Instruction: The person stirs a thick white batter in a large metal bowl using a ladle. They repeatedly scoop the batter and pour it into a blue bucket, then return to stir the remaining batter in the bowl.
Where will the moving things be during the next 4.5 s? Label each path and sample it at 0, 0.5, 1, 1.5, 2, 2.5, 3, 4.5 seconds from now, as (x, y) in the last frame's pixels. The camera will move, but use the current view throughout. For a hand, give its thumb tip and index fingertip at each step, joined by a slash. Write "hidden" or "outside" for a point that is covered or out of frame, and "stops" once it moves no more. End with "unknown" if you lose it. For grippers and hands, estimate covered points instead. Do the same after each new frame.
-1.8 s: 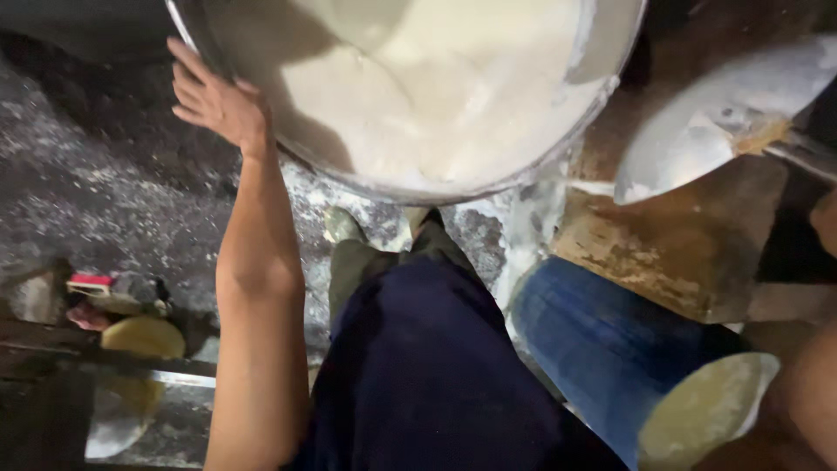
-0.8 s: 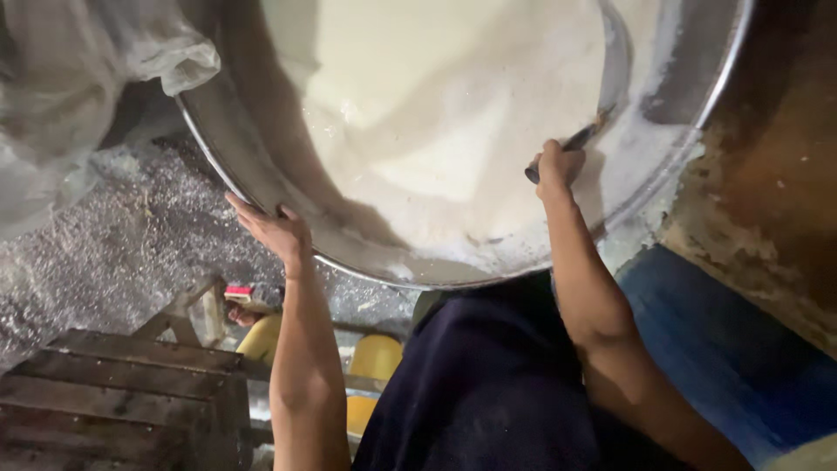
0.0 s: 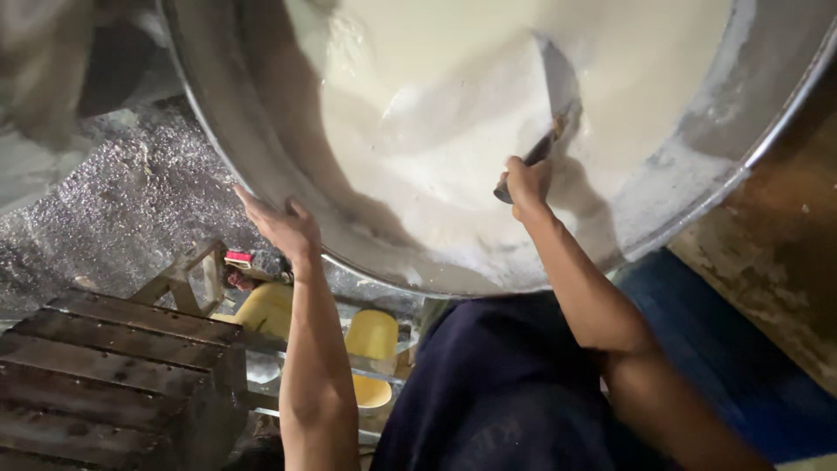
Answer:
large metal ladle: (557, 94) (413, 57) (376, 128) (448, 187) (561, 223) (733, 276) outside (539, 62)
left hand: (288, 204)/(234, 188) (295, 201)/(243, 184) (296, 193)/(243, 179) (299, 174)/(247, 171) (298, 177)/(249, 167) (299, 179)/(256, 170) (303, 178)/(270, 173) (286, 179)/(260, 173)
right hand: (509, 160)/(517, 159) (434, 138)/(454, 111) (430, 193)/(434, 173) (504, 248)/(506, 229) (631, 292)/(638, 264) outside outside (512, 120)/(519, 106)

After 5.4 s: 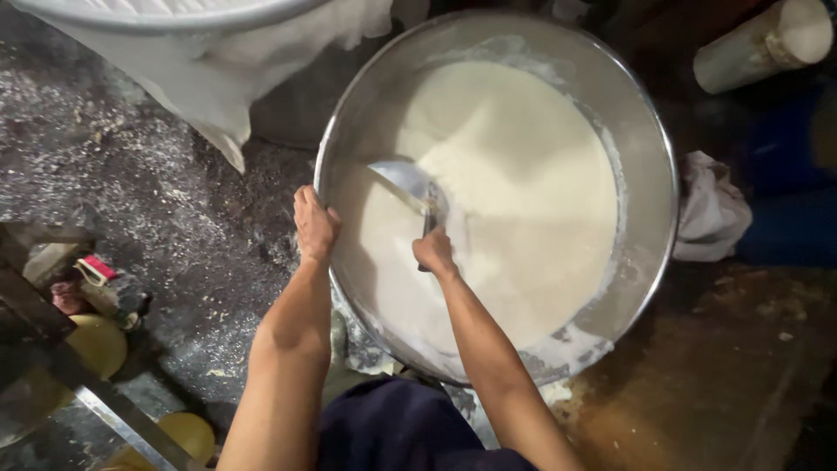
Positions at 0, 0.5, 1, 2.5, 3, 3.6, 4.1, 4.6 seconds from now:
large metal ladle: (411, 188) (401, 229) (438, 294) (678, 360) (576, 128) (471, 126) (469, 190) (504, 264)
left hand: (327, 207)/(315, 189) (329, 203)/(317, 186) (334, 199)/(323, 184) (343, 189)/(326, 175) (333, 201)/(319, 184) (339, 207)/(323, 189) (345, 206)/(331, 193) (346, 200)/(332, 189)
right hand: (421, 241)/(439, 233) (421, 293)/(436, 281) (466, 359)/(478, 346) (743, 470)/(770, 459) (540, 213)/(555, 208) (474, 181)/(490, 169) (475, 239)/(491, 229) (501, 311)/(514, 306)

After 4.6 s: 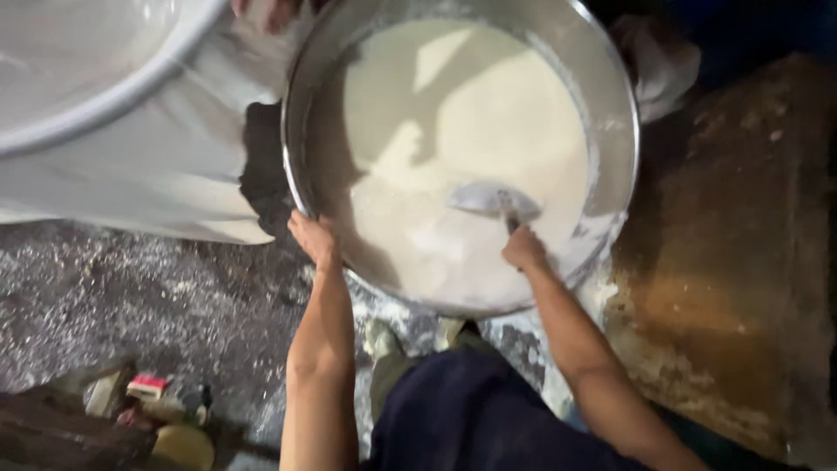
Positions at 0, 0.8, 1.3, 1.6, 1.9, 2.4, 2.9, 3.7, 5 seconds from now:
large metal ladle: (494, 201) (557, 135) (521, 154) (478, 171) (426, 171) (370, 142) (451, 33) (376, 112) (551, 208)
right hand: (512, 245)/(522, 234) (594, 212)/(611, 202) (525, 215)/(539, 212) (495, 233)/(505, 229) (453, 240)/(457, 238) (427, 219)/(430, 214) (450, 110)/(467, 96) (389, 138)/(396, 133) (588, 245)/(591, 239)

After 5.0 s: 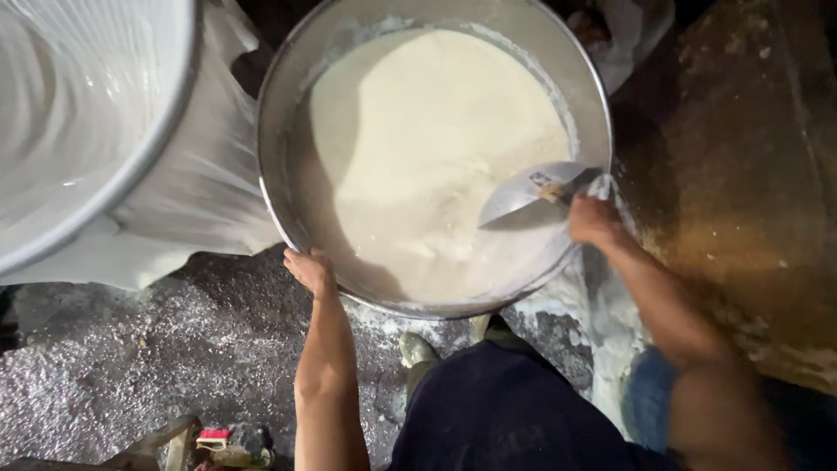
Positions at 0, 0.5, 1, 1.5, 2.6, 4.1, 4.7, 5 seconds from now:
large metal ladle: (532, 191) (489, 67) (473, 118) (418, 185) (376, 61) (407, 178) (513, 192) (549, 184)
left hand: (313, 250)/(298, 251) (314, 254)/(299, 256) (316, 256)/(299, 261) (315, 253)/(299, 256) (293, 255)/(278, 255) (275, 264)/(253, 260) (300, 248)/(248, 239) (287, 254)/(265, 267)
right hand: (578, 220)/(581, 213) (527, 136)/(540, 120) (480, 160)/(488, 153) (448, 228)/(457, 210) (401, 125)/(410, 112) (424, 196)/(428, 197) (537, 225)/(543, 214) (615, 262)/(627, 243)

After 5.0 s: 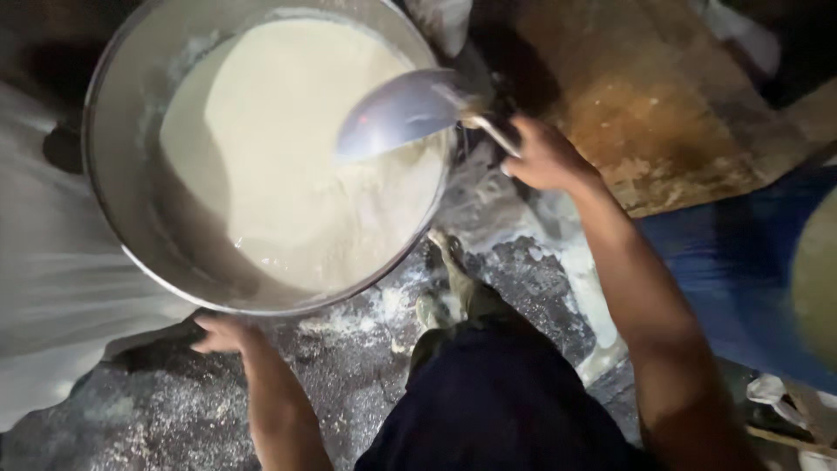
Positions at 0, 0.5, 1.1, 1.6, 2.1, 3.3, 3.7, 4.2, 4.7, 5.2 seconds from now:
large metal ladle: (408, 114) (818, 116) outside (774, 294) (836, 248) (325, 142) (319, 132) (406, 44) outside outside
left hand: (206, 318)/(197, 340) (376, 360)/(362, 374) (434, 275)/(409, 262) (438, 323)/(408, 317) (412, 278)/(394, 269) (314, 312)/(265, 336) (312, 307)/(264, 330) (304, 302)/(259, 324) (286, 289)/(263, 306) (404, 356)/(375, 352)
right hand: (512, 159)/(514, 133) (696, 187)/(696, 191) (767, 332)/(773, 343) (738, 366)/(733, 377) outside (373, 191)/(376, 193) (368, 178)/(374, 179) (458, 127)/(460, 115) (741, 184)/(752, 183) (836, 406)/outside

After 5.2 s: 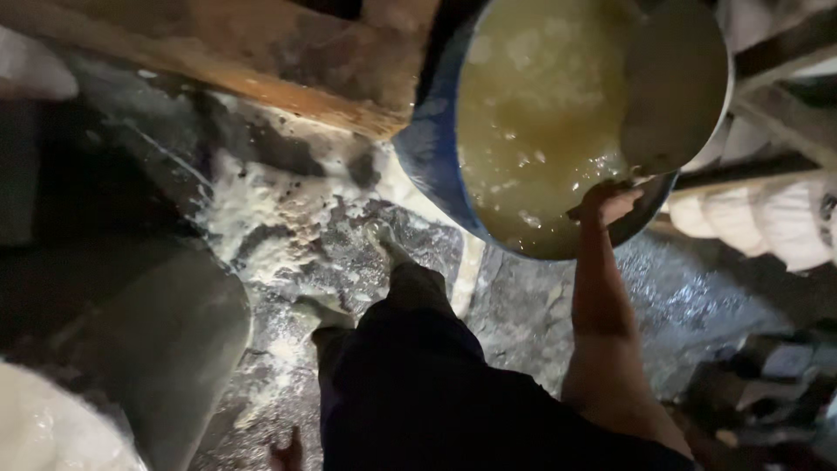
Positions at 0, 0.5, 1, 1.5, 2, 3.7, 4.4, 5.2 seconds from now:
large metal ladle: (674, 89) (550, 136) (407, 122) (65, 203) outside outside (602, 77) (511, 27)
left hand: (273, 404)/(246, 421) (191, 400)/(157, 403) outside outside outside outside (258, 369)/(243, 380) (181, 393)/(121, 436)
right hand: (611, 170)/(622, 179) (553, 227)/(548, 225) (492, 230)/(494, 228) (233, 242)/(242, 244) (33, 322)/(38, 320) (399, 31)/(397, 22) (569, 158)/(569, 165) (580, 149)/(577, 155)

